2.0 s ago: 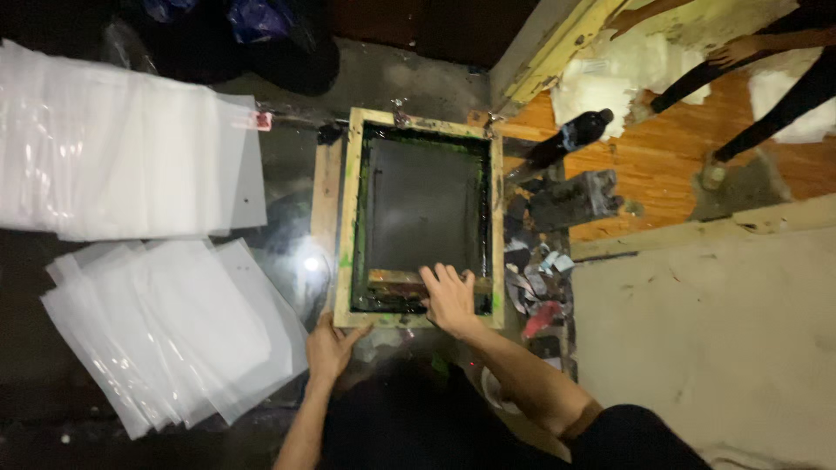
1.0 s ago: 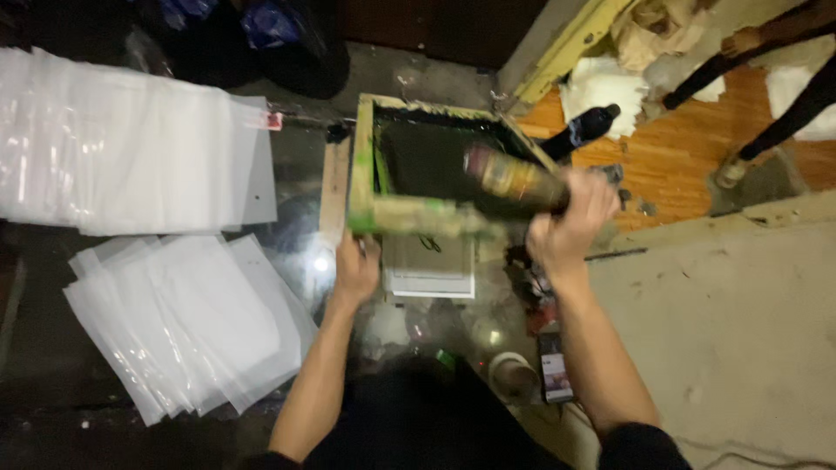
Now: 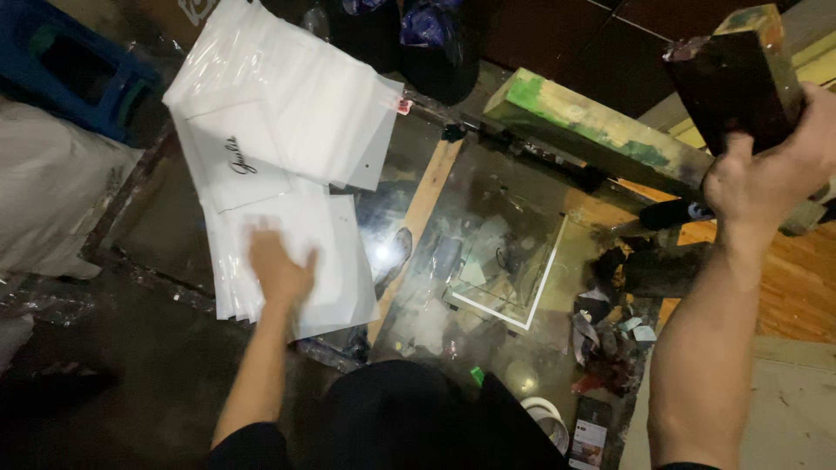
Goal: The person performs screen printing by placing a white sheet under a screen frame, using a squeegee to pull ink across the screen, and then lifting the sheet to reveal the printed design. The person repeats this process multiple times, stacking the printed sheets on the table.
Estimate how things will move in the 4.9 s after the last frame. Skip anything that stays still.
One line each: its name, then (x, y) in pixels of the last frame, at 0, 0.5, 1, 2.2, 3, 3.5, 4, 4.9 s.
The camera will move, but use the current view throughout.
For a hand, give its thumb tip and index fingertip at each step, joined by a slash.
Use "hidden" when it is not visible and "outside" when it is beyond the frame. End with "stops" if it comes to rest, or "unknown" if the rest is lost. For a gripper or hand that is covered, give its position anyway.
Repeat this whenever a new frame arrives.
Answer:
wooden screen printing frame: (614, 146) (609, 137) (599, 148) (582, 179) (507, 235) (517, 236) (587, 165) (621, 124)
wooden squeegee: (742, 89) (731, 94) (724, 107) (672, 162) (514, 246) (538, 250) (723, 115) (743, 55)
translucent white plastic sheet: (313, 268) (374, 268) (469, 240) (506, 261) hidden hidden (505, 248) (284, 156)
left hand: (315, 247)/(270, 224) (415, 291)/(409, 261) (498, 279)/(503, 252) (489, 248)/(480, 239) (423, 305)/(404, 279) (430, 307)/(407, 306) (454, 245)/(445, 248) (382, 300)/(369, 262)
right hand: (741, 127)/(779, 100) (734, 132)/(787, 87) (715, 143)/(767, 97) (674, 208)/(706, 169) (505, 260)/(512, 235) (535, 262)/(543, 242) (722, 160)/(754, 121) (745, 88)/(794, 63)

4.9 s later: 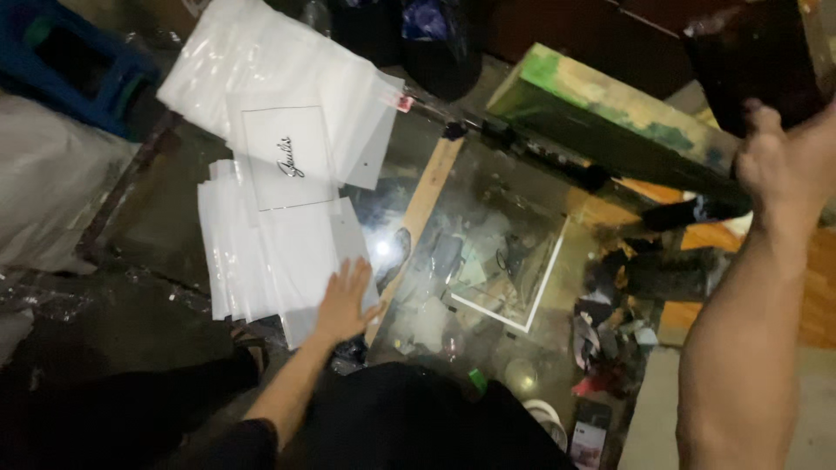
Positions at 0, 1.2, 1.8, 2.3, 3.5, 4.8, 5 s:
wooden screen printing frame: (627, 131) (601, 137) (510, 237) (511, 235) (522, 237) (624, 120) (626, 120)
wooden squeegee: (755, 68) (731, 117) (540, 225) (510, 274) (523, 297) (734, 65) (736, 65)
translucent white plastic sheet: (327, 272) (500, 253) hidden hidden hidden (330, 126) (330, 126)
translucent white plastic sheet: hidden hidden hidden hidden hidden (272, 237) (309, 270)
left hand: (381, 304)/(368, 265) (534, 311)/(539, 273) (431, 314)/(418, 299) (426, 315)/(410, 299) (438, 312)/(409, 305) (245, 190)/(224, 186) (300, 257)/(269, 239)
right hand: (756, 102)/(807, 78) (726, 128)/(772, 107) (537, 237)/(539, 217) (500, 295)/(512, 260) (529, 310)/(524, 287) (752, 129)/(741, 106) unknown

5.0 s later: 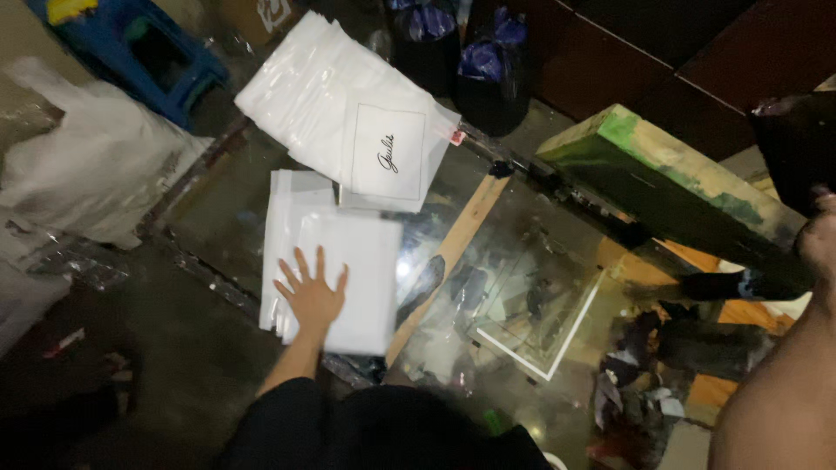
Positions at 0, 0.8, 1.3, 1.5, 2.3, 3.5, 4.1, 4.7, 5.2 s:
wooden screen printing frame: (680, 182) (703, 190) (682, 193) (689, 195) (689, 190) (554, 275) (554, 275) (554, 275) (564, 276)
wooden squeegee: (806, 146) (822, 156) (809, 169) (816, 181) (807, 169) (592, 228) (533, 329) (560, 271) (573, 315)
translucent white plastic sheet: (350, 282) (425, 298) (433, 290) (507, 294) (538, 289) hidden hidden hidden hidden
left hand: (345, 269)/(317, 246) (448, 318)/(457, 292) (461, 304)/(474, 289) (532, 323)/(541, 298) (565, 323)/(573, 294) (438, 304)/(433, 317) (439, 302)/(435, 313) (432, 309)/(425, 318) (455, 298)/(443, 319)

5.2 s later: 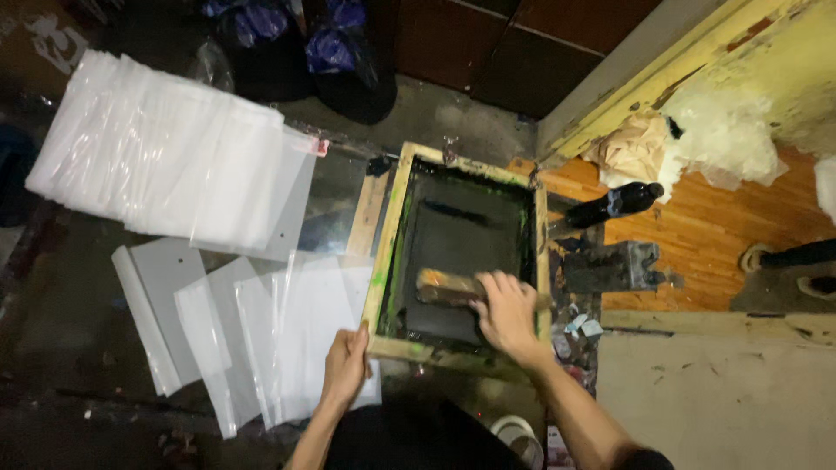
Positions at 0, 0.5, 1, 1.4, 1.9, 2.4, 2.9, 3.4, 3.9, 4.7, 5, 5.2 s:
wooden screen printing frame: (462, 258) (521, 188) (553, 151) (549, 152) (524, 148) (511, 156) (514, 156) (460, 253) (453, 253) (485, 241) (522, 200) (518, 188)
wooden squeegee: (481, 292) (609, 143) (620, 113) (614, 112) (621, 123) (611, 127) (607, 126) (491, 302) (455, 303) (530, 281) (590, 157) (594, 143)
translucent white plastic sheet: hidden (451, 276) (253, 282) (203, 288) (203, 288) (203, 288) hidden hidden hidden hidden hidden hidden
translucent white plastic sheet: (329, 337) (329, 337) (329, 337) (336, 330) (367, 300) (445, 271) (445, 274) hidden hidden (450, 336) (452, 275) (436, 283)
left hand: (365, 325)/(363, 348) (403, 275)/(391, 276) (202, 320)/(196, 325) (364, 354)/(366, 328) (398, 325)/(405, 305) (486, 311)/(478, 276) (487, 315)/(480, 278) (393, 352)/(390, 337) (377, 349)/(377, 355) (411, 328)/(404, 318) (405, 282)/(396, 288) (381, 291)/(379, 299)
right hand: (479, 298)/(480, 275) (623, 190)/(646, 151) (631, 138)/(671, 110) (631, 137)/(671, 101) (616, 129)/(660, 101) (608, 127)/(648, 115) (604, 133)/(645, 113) (488, 318)/(491, 289) (450, 323)/(453, 299) (545, 308)/(546, 274) (599, 199)/(618, 164) (607, 182)/(629, 140)

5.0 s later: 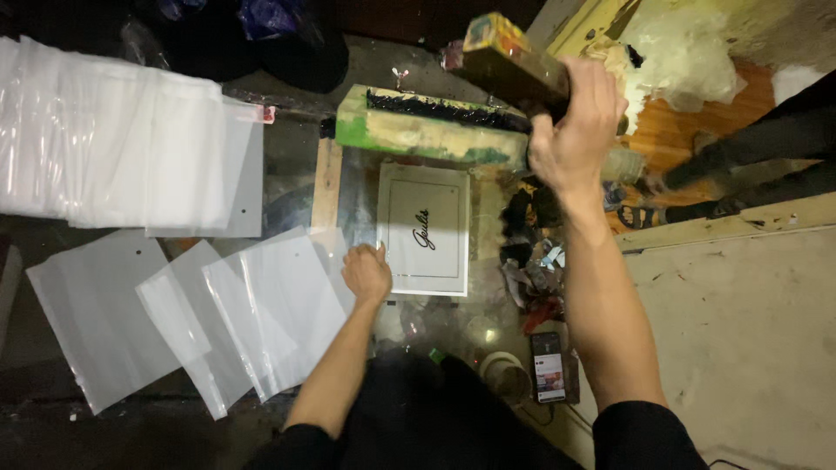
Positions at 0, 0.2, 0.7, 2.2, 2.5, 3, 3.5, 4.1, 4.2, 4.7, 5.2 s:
wooden screen printing frame: (470, 133) (465, 122) (478, 85) (472, 97) (472, 95) (475, 93) (445, 191) (421, 216) stops
wooden squeegee: (525, 72) (528, 58) (531, 13) (517, 31) (513, 32) (518, 35) (476, 231) (449, 137) (449, 127) (431, 278) (424, 137)
translucent white plastic sheet: (423, 230) (408, 240) (119, 291) (108, 302) stops
translucent white plastic sheet: (290, 307) (290, 307) (290, 307) (407, 229) (417, 229) (420, 228) (425, 290) hidden hidden hidden hidden
left hand: (378, 243)/(371, 251) (355, 256)/(355, 264) (209, 321)/(154, 319) (430, 255)/(424, 226) (447, 269)/(433, 224) (448, 270)/(434, 224) (393, 288)/(369, 265) (338, 300)/(347, 307) stops
right hand: (541, 115)/(553, 74) (546, 96)/(560, 47) (572, 45)/(570, 40) (524, 53)/(555, 2) (523, 54)/(555, 3) (523, 60)/(547, 2) (498, 229)/(486, 213) (461, 153)/(447, 126) (462, 143)/(449, 120) (454, 284)/(431, 262) (429, 157)/(417, 130)

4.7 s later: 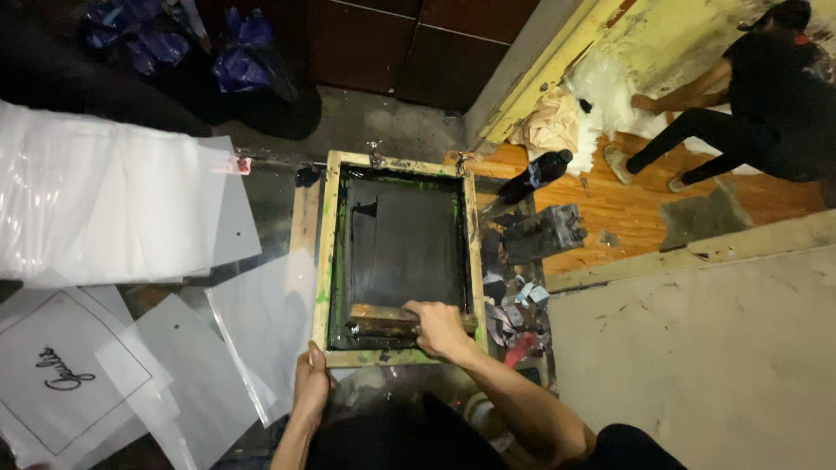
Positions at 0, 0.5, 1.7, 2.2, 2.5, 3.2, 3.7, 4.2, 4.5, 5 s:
wooden screen printing frame: (398, 258) (398, 258) (398, 258) (398, 258) (400, 262) (447, 168) (455, 133) (458, 132) (440, 133) (435, 138)
wooden squeegee: (410, 321) (398, 183) (408, 318) (400, 225) (404, 219) (504, 122) (500, 77) (504, 77) (508, 77) (499, 84)
translucent white plastic sheet: hidden hidden hidden hidden hidden (401, 276) (276, 328) (129, 338) (129, 338) hidden
translucent white plastic sheet: (264, 333) (264, 333) (264, 333) (264, 333) (264, 333) (264, 333) (272, 333) (280, 333) (342, 301) (394, 272)
left hand: (314, 343)/(325, 354) (319, 345)/(329, 356) (318, 343)/(322, 354) (314, 351)/(323, 365) (317, 344)/(326, 362) (348, 286)/(340, 296) (209, 373)/(205, 374) (343, 348)/(326, 318) (377, 332)/(374, 300) (432, 311)/(423, 276)
right hand: (434, 326)/(410, 304) (404, 202)/(392, 177) (408, 330)/(408, 303) (401, 239)/(398, 220) (405, 232)/(403, 208) (516, 163)/(526, 117) (519, 110)/(538, 64) (518, 103)/(539, 60) (511, 97)/(536, 55) (509, 105)/(530, 64)

